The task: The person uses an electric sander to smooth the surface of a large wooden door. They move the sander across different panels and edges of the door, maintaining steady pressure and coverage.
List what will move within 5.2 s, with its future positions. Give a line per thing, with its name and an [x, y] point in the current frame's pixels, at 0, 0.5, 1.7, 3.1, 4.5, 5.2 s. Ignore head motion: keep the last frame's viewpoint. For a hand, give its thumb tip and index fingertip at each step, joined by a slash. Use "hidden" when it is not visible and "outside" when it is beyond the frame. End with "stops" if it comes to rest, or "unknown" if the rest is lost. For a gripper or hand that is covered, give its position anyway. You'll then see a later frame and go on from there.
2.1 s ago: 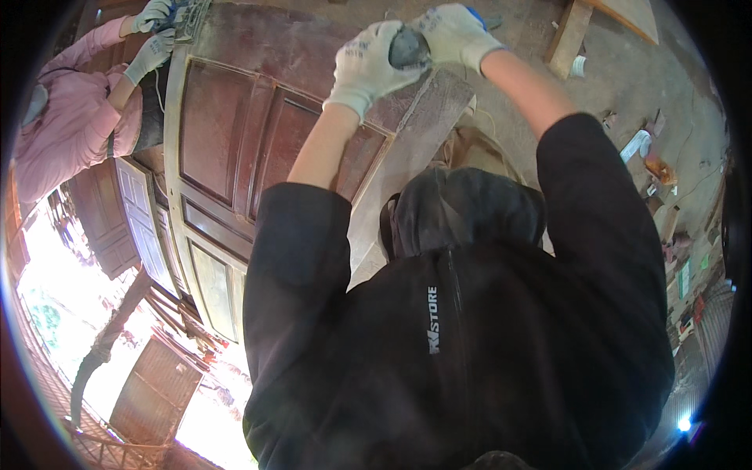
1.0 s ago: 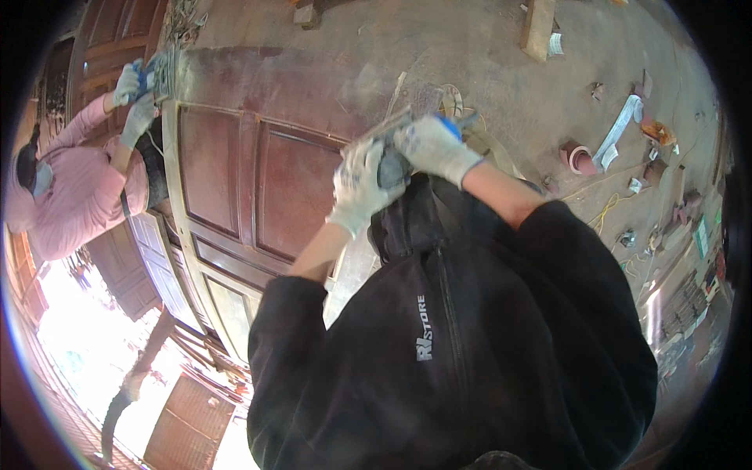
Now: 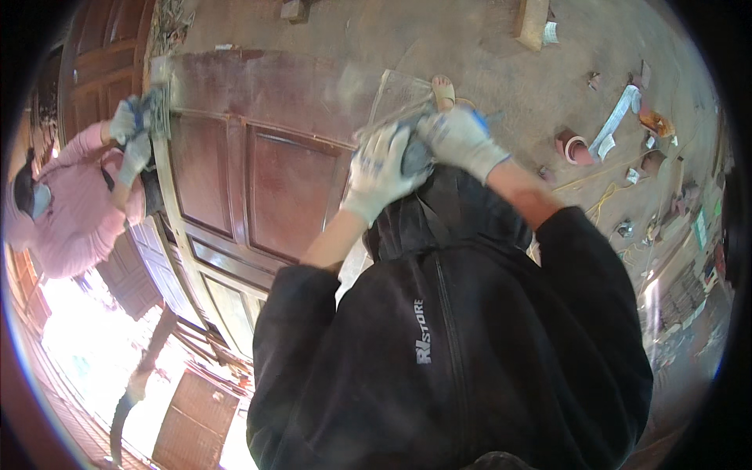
gray and blue electric sander: [414, 146] [386, 148] [370, 165] [416, 80] [400, 155] [395, 132]
left hand: [424, 171]/[408, 128] [402, 167]/[372, 131] [382, 184]/[350, 154] [430, 100]/[400, 63] [360, 176]/[368, 177] [352, 164]/[365, 160]
right hand: [433, 140]/[435, 138] [404, 134]/[404, 133] [386, 153]/[386, 150] [430, 73]/[428, 66] [434, 141]/[419, 128] [420, 112]/[392, 100]

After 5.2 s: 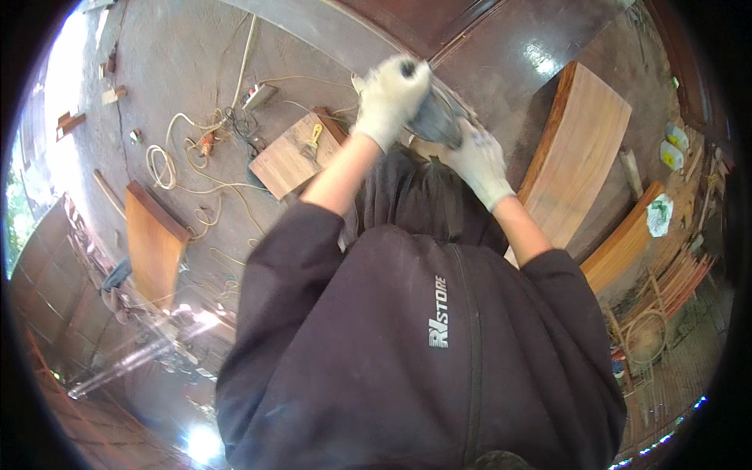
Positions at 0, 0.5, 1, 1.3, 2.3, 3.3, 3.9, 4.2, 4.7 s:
gray and blue electric sander: [434, 114] [459, 110] [444, 112] [452, 103] [432, 81] [462, 111] [448, 72] [507, 127] [373, 28]
left hand: [426, 64]/[415, 70] [454, 53]/[444, 52] [426, 62]/[419, 60] [434, 54]/[428, 52] [402, 34]/[403, 41] [444, 60]/[436, 62] [429, 22]/[426, 28] [507, 78]/[498, 78] outside
right hand: [442, 144]/[459, 120] [460, 135]/[473, 118] [446, 139]/[460, 121] [460, 130]/[472, 115] [451, 111]/[458, 93] [470, 135]/[481, 124] [463, 104]/[474, 89] [506, 151]/[517, 152] [388, 57]/[399, 44]

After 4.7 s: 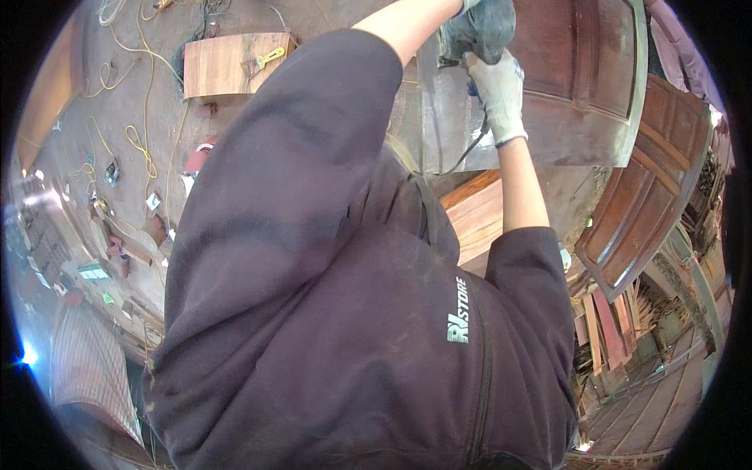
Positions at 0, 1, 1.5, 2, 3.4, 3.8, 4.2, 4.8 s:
gray and blue electric sander: [481, 28] [479, 181] [484, 182] [508, 121] [516, 103] [512, 99] [503, 153] [483, 134]
left hand: outside [513, 153]/[502, 146] [521, 153]/[509, 147] [555, 92]/[540, 85] [558, 64]/[544, 60] [558, 59]/[543, 55] [537, 115]/[526, 111] [515, 94]/[506, 90]
right hand: [467, 57]/[477, 55] [464, 212]/[473, 220] [462, 207]/[468, 219] [481, 136]/[496, 139] [494, 121]/[508, 120] [489, 119]/[505, 120] [488, 171]/[501, 167] [463, 161]/[484, 146]

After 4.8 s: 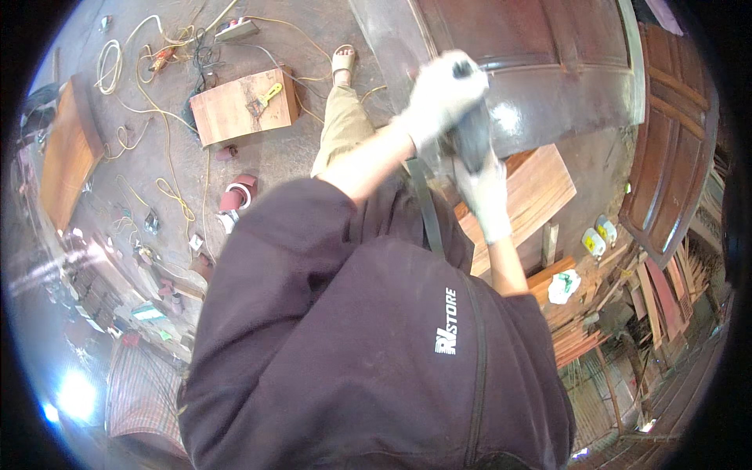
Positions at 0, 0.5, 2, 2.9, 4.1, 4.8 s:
gray and blue electric sander: [466, 129] [410, 102] outside [377, 84] [359, 2] outside
left hand: [483, 79]/[474, 78] [430, 51]/[422, 50] outside [392, 37]/[386, 34] outside outside
right hand: [455, 161]/[477, 140] [398, 143]/[424, 128] [340, 2]/outside [367, 121]/[412, 87] [353, 41]/[403, 20] [339, 13]/outside

